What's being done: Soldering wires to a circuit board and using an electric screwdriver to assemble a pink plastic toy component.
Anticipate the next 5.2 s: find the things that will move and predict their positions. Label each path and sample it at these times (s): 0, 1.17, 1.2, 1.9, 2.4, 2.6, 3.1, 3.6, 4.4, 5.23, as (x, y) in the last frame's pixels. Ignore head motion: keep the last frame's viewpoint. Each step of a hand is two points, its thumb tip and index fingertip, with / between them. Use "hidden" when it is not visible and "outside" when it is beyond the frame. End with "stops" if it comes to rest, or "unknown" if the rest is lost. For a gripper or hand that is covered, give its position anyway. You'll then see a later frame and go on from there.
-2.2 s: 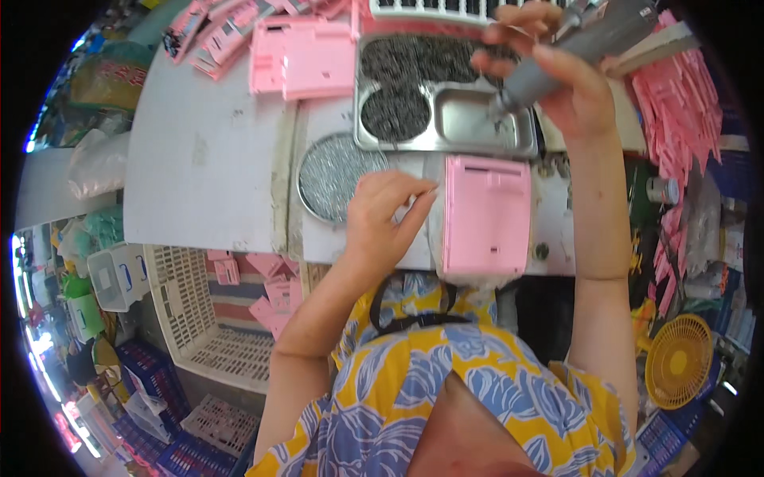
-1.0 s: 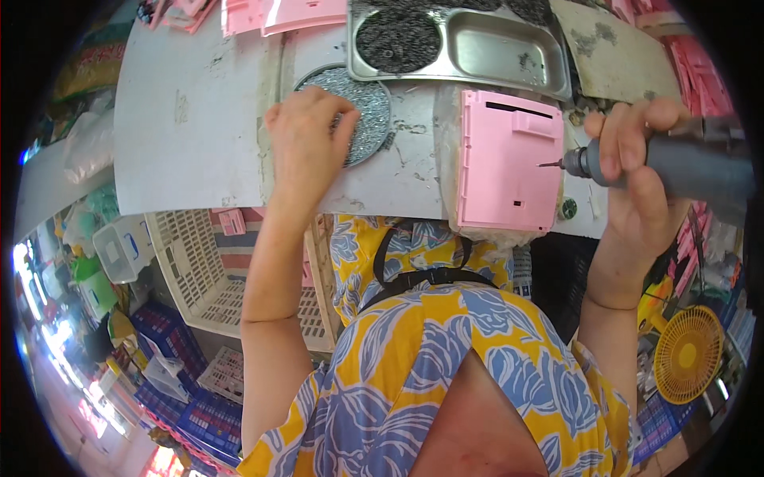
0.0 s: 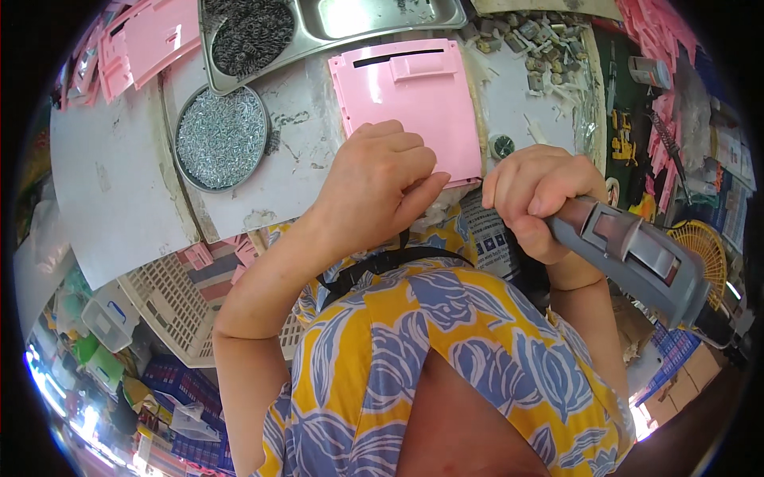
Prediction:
gray electric screwdriver: (615, 250) (614, 187) (616, 185) (641, 130) (638, 109) (674, 176) (664, 165) (625, 27) (576, 27) outside
left hand: (435, 183)/(411, 184) (252, 134)/(241, 128) (246, 138)/(236, 134) (205, 100)/(196, 130) (372, 135)/(370, 128) (430, 149)/(432, 144) (441, 154)/(429, 151) (425, 128)/(399, 137) (405, 130)/(401, 117) (222, 118)/(209, 138)
right hand: (506, 226)/(538, 202) (624, 266)/(618, 165) (627, 264)/(619, 161) (566, 105)/(568, 70) (602, 128)/(603, 81) (682, 266)/(668, 154) (652, 253)/(639, 143) (563, 8)/outside (615, 108)/(542, 4) (308, 4)/outside

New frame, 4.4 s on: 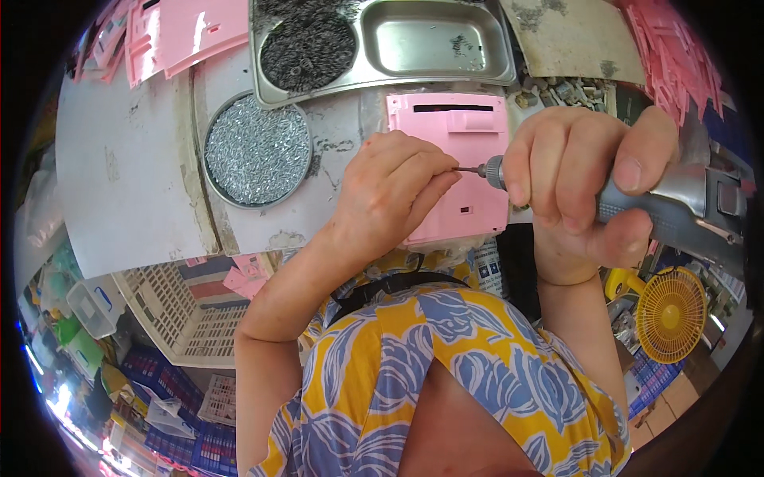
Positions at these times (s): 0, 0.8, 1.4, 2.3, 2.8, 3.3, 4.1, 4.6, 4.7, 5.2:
gray electric screwdriver: (645, 203) (553, 44) (576, 183) (561, 148) (570, 231) (558, 300) (639, 291) (708, 227) (700, 206) (682, 82)
closed pink toy panel with slot: (456, 161) (456, 161) (456, 161) (456, 161) (456, 161) (456, 161) (471, 162) (179, 306) (208, 323) hidden
left hand: (447, 177)/(448, 167) (258, 128)/(242, 146) (399, 180)/(385, 173) (281, 134)/(268, 147) (399, 190)/(393, 188) (391, 216)/(415, 187) (485, 117)/(487, 100) (190, 315)/(188, 307) (215, 320)/(222, 317) (114, 37)/(129, 39)
right hand: (645, 263)/(630, 171) (407, 50)/(416, 37) (583, 272)/(516, 156) (376, 176)/(408, 136) (524, 298)/(494, 188) (482, 322)/(497, 255) (640, 358)/(645, 302) (698, 262)/(700, 205) (674, 234)/(677, 154) (651, 129)/(676, 60)

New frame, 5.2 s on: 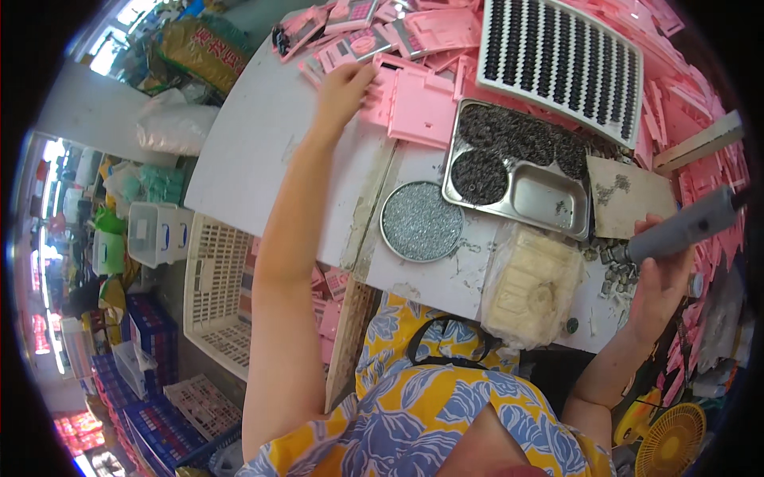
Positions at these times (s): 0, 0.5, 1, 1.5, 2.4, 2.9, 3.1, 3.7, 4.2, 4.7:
gray electric screwdriver: (680, 229) (583, 63) stops
open pink toy housing with circuit board: (356, 50) (347, 39) (521, 223) (548, 295) (534, 287) stops
left hand: (368, 69)/(369, 79) (320, 35)/(319, 42) (442, 201)/(456, 173) (501, 310)/(512, 256) (485, 333)/(498, 326) (511, 360)/(528, 352) (503, 363)/(520, 357) (461, 346)/(467, 341) (480, 332)/(492, 321) (478, 332)/(488, 324)
right hand: (652, 261)/(678, 215) (640, 265)/(666, 225) (569, 209)/(514, 203) (579, 328)/(576, 289) (526, 362)/(537, 353) (520, 393)/(525, 372) (524, 357)/(532, 331) (490, 338)/(496, 324) (514, 337)/(518, 326) (627, 123)/(626, 119)

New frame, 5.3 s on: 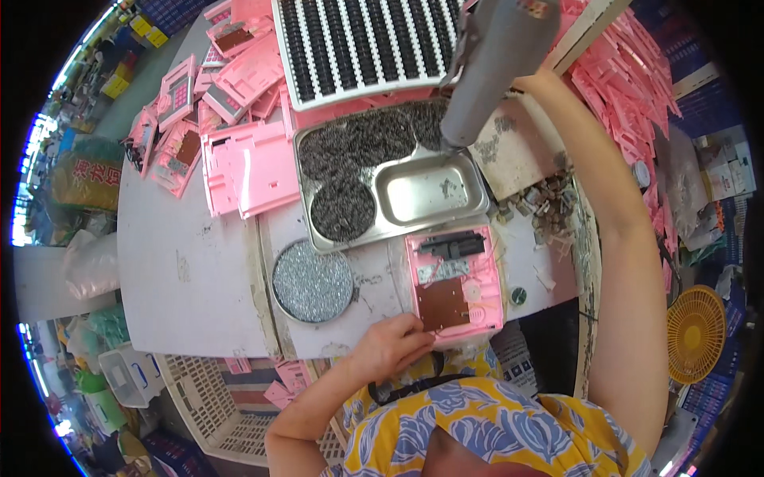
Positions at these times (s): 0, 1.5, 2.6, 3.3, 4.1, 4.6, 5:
white plastic latch: (544, 278) (543, 279) (516, 246) (407, 186) (427, 193) (452, 259) (464, 287)
left hand: (427, 350)/(429, 340) (413, 356)/(422, 342) (402, 177)/(398, 173) (388, 180)/(394, 178) (398, 177)/(391, 202) (421, 263)/(406, 257) (435, 298)/(427, 291)
right hand: (473, 57)/(469, 51) (532, 291)/(537, 274) (511, 258)/(514, 239) (414, 197)/(415, 185) (438, 197)/(439, 192) (450, 267)/(443, 251) (461, 298)/(461, 284)

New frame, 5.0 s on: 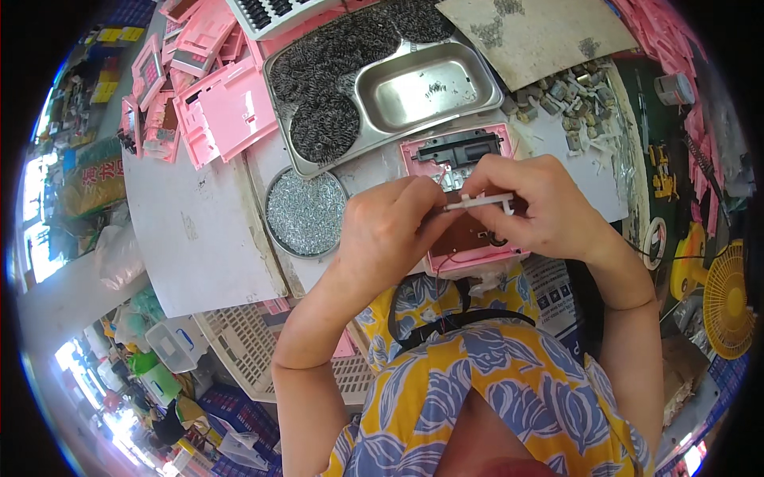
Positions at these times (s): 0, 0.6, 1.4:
white plastic latch: (480, 202) (504, 290) (514, 209)
left hand: (447, 216)/(434, 207) (476, 294)/(477, 294) (481, 278)/(497, 237)
right hand: (477, 217)/(475, 198) (517, 302)/(511, 280) (537, 219)/(532, 198)

